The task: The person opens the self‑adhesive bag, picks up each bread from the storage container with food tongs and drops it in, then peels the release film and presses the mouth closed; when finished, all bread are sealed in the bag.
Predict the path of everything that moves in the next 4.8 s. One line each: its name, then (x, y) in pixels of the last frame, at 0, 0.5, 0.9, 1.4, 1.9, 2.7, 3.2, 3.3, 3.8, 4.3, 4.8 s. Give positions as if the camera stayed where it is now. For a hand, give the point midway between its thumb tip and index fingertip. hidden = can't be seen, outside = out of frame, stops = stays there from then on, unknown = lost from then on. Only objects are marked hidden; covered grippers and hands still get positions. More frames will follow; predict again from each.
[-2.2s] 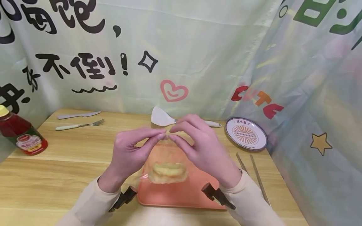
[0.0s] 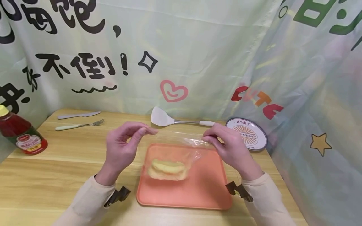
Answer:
clear plastic bag with bread: (174, 156) (175, 155) (177, 155) (178, 154) (176, 156) (133, 169) (103, 176) (103, 172) (112, 157) (114, 160) (111, 173)
left hand: (150, 129) (149, 129) (148, 129) (146, 129) (141, 130) (91, 131) (73, 135) (75, 133) (95, 120) (102, 128) (98, 145)
right hand: (206, 140) (210, 141) (213, 136) (216, 135) (212, 134) (174, 150) (138, 151) (137, 147) (146, 130) (149, 134) (146, 141)

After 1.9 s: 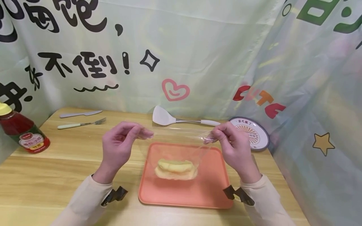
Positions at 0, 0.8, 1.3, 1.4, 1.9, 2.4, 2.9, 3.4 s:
clear plastic bag with bread: (178, 156) (135, 168) (105, 174) (105, 171) (114, 156) (116, 159) (113, 172) hidden
left hand: (143, 129) (94, 130) (75, 134) (78, 132) (97, 119) (104, 127) (100, 144) unknown
right hand: (214, 134) (176, 149) (140, 150) (139, 146) (147, 129) (150, 133) (148, 140) unknown

